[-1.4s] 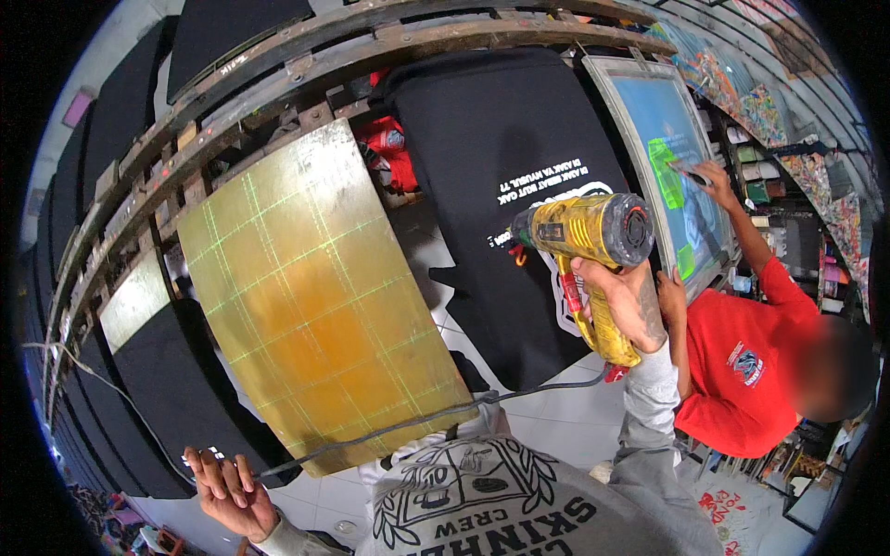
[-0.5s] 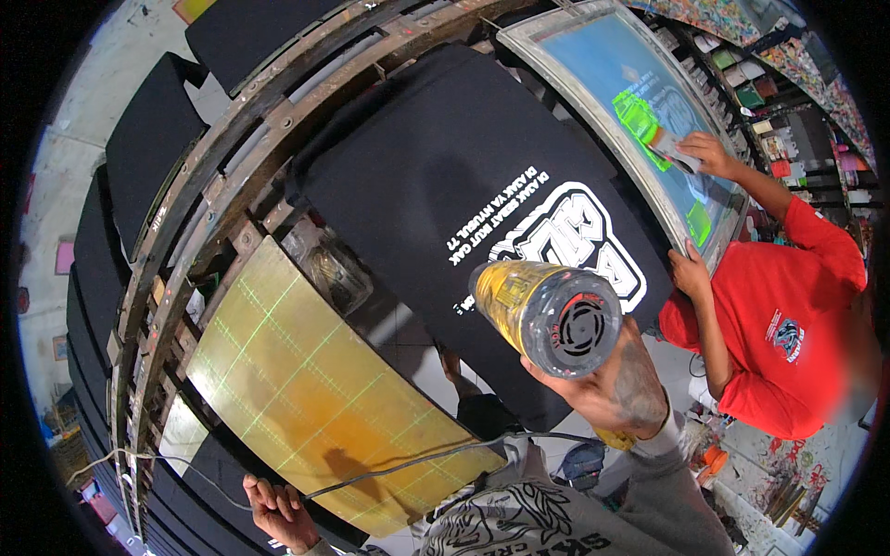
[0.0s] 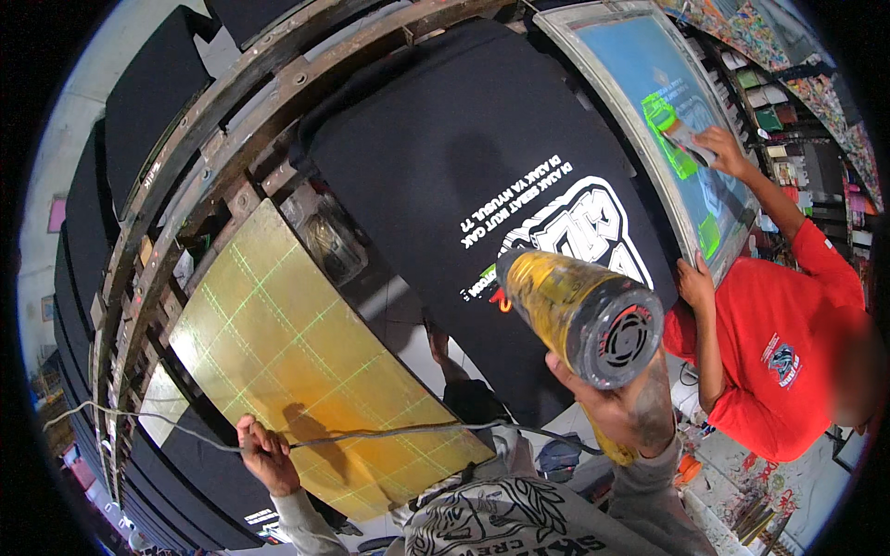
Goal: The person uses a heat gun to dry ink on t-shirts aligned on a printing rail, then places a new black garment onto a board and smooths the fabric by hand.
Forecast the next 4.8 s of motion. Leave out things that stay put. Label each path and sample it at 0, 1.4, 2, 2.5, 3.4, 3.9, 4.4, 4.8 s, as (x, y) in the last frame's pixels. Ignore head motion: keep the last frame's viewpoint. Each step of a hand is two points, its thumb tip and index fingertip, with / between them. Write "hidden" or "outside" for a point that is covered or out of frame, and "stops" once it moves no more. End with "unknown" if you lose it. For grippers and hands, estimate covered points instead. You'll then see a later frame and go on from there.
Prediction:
yellow heat gun: (573, 313) (577, 316) (570, 327) (448, 553) (822, 232) (749, 129) (733, 117) (732, 120)
gray power cord: (362, 435) (377, 437) (370, 428) (186, 421) (491, 454) (605, 380) (654, 342) (653, 331)
left hand: (240, 430)/(249, 418) (265, 397)/(283, 386) (274, 392)/(285, 376) (265, 370)/(273, 360) (322, 501)/(303, 479) (445, 522)/(446, 511) (565, 466)/(564, 458) (581, 440)/(584, 431)
right hand: (563, 370)/(572, 334) (562, 369)/(570, 339) (549, 377)/(551, 362) outside (821, 268)/(806, 259) (750, 145)/(742, 131) (740, 138)/(731, 128) (738, 141)/(729, 125)

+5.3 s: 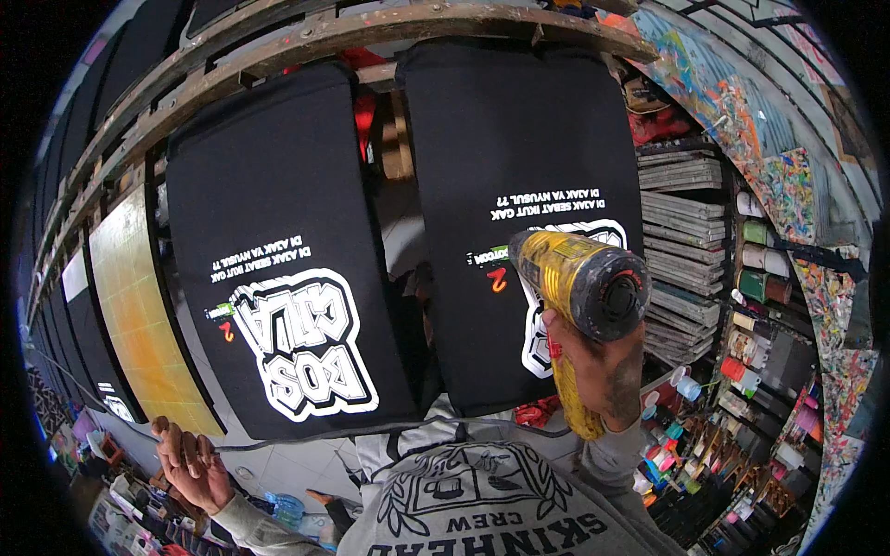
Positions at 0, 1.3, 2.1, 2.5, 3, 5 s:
yellow heat gun: (576, 281) (567, 287) (568, 305) (569, 306) (572, 295) (125, 393)
gray power cord: (320, 436) (327, 427) (332, 439) (332, 439) (323, 434) (141, 472)
left hand: (159, 436)/(159, 429) (165, 437)/(163, 430) (166, 434)/(166, 428) (167, 435)/(165, 431) (167, 456)/(163, 451) (114, 446)/(125, 448)
right hand: (548, 321)/(570, 290) (541, 323)/(558, 300) (544, 340)/(561, 314) (548, 338)/(566, 314) (556, 329)/(566, 304) (154, 427)/(132, 412)

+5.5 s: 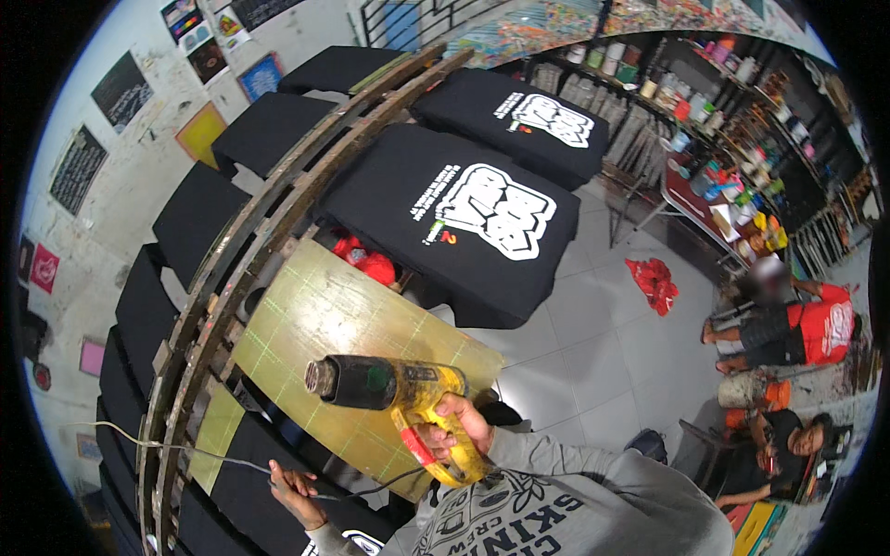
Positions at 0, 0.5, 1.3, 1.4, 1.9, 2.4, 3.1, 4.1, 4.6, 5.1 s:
yellow heat gun: (406, 392) (403, 460) (291, 347) (272, 341) (275, 340) (277, 311) (292, 312) (312, 317) stops
gray power cord: (348, 495) (329, 491) (264, 451) (256, 446) (286, 446) (213, 388) (248, 355) stops
black printed t-shirt: (278, 493) (278, 493) (278, 493) (278, 493) (278, 493) (278, 493) (278, 493) (278, 493) (307, 492) (314, 521)
left hand: (268, 464)/(291, 484) (253, 461)/(259, 449) (169, 451)/(170, 431) (178, 445)/(183, 426) (223, 411)/(222, 403) (135, 345)/(138, 346) (180, 334)/(184, 331) (244, 537)/(246, 533) outside outside
right hand: (439, 411)/(412, 417) (422, 461)/(395, 465) (350, 326)/(325, 336) (336, 314)/(302, 324) (329, 318)/(301, 340) (333, 295)/(297, 321) (341, 304)/(327, 331) (350, 309)/(344, 313) (396, 356)/(393, 329) (418, 522)/(394, 498)

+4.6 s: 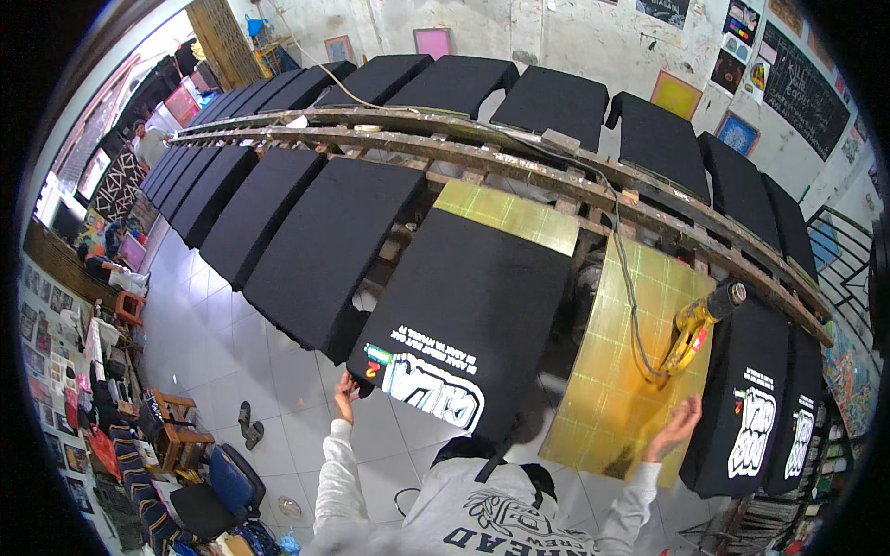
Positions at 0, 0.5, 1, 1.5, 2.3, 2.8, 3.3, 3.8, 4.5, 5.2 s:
black printed t-shirt: (466, 320) (458, 329) (451, 422) (377, 521) (423, 477) (435, 537) (359, 470) (382, 487) (298, 377) (257, 391)
left hand: (344, 381)/(346, 368) (338, 374)/(346, 370) (307, 452)/(318, 455) (308, 546)/(311, 541) (310, 550)/(319, 543) (325, 475)/(344, 465) (283, 500)/(295, 490) (277, 491)/(289, 465) (173, 278)/(164, 259) (118, 234)/(132, 201)
right hand: (686, 407)/(697, 396) (490, 454)/(524, 429) (500, 534)/(502, 527) (361, 489)/(359, 488) (436, 469)/(440, 453) outside (302, 519)/(315, 511) (294, 494)/(296, 489) unknown

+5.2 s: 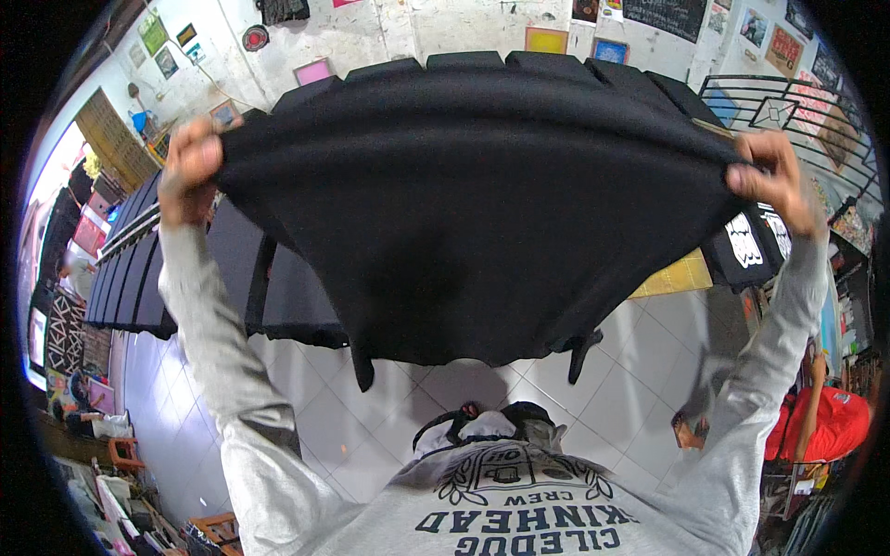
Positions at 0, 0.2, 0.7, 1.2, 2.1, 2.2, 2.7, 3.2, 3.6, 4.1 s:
black printed t-shirt: (480, 215) (517, 360) (512, 350) (509, 301) (498, 252) (493, 243) (494, 242) (492, 226) (495, 248) (499, 249)
left hand: (197, 155)/(208, 130) (230, 417)/(221, 366) (408, 311)/(407, 311) (412, 269)/(408, 275) (402, 202)/(398, 207) (399, 170)/(404, 170) (426, 133)/(416, 134) (421, 223)/(411, 225) (402, 314)/(427, 313) (391, 309)/(402, 307)
right hand: (730, 181)/(758, 182) (781, 372)/(778, 341) (602, 290)/(605, 297) (609, 269)/(605, 270) (584, 188)/(580, 194) (571, 164)/(570, 170) (564, 126)/(566, 131) (580, 211)/(584, 203) (593, 302)/(576, 310) (607, 289)/(596, 288)

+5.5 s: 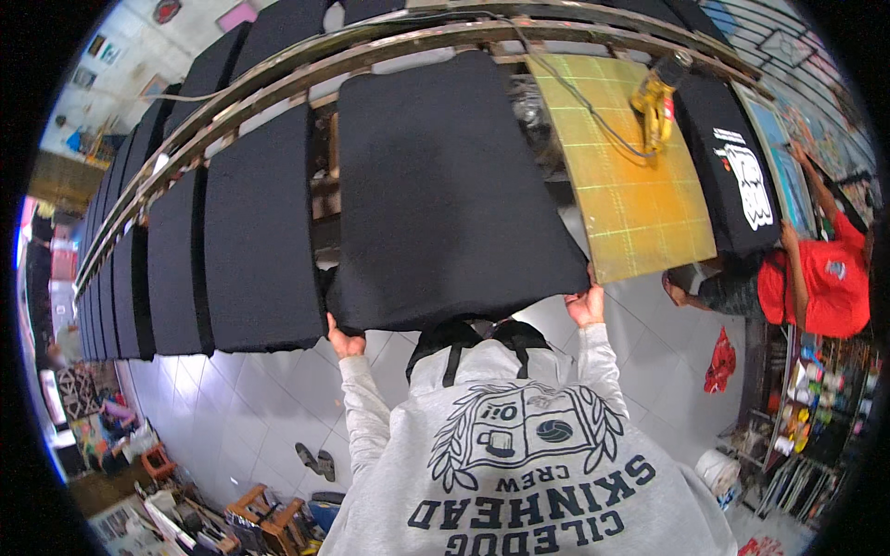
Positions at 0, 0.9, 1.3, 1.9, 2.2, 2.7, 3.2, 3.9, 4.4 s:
black printed t-shirt: (445, 202) (443, 203) (445, 207) (441, 207) (442, 202) (446, 209) (433, 178) (435, 182) (425, 143)
left hand: (327, 312)/(337, 301) (418, 326)/(419, 335) (420, 340)/(419, 355) (417, 344)/(411, 361) (416, 336)/(408, 333) (414, 329)/(402, 319) (340, 305)/(347, 310) (339, 94)/(338, 98) (382, 135)/(370, 116)
right hand: (593, 268)/(583, 264) (506, 309)/(510, 311) (512, 325)/(523, 316) (512, 327)/(531, 335) (516, 319)/(525, 316) (518, 328)/(520, 311) (553, 228)/(553, 237) (498, 61)/(502, 67) (487, 138)/(499, 112)

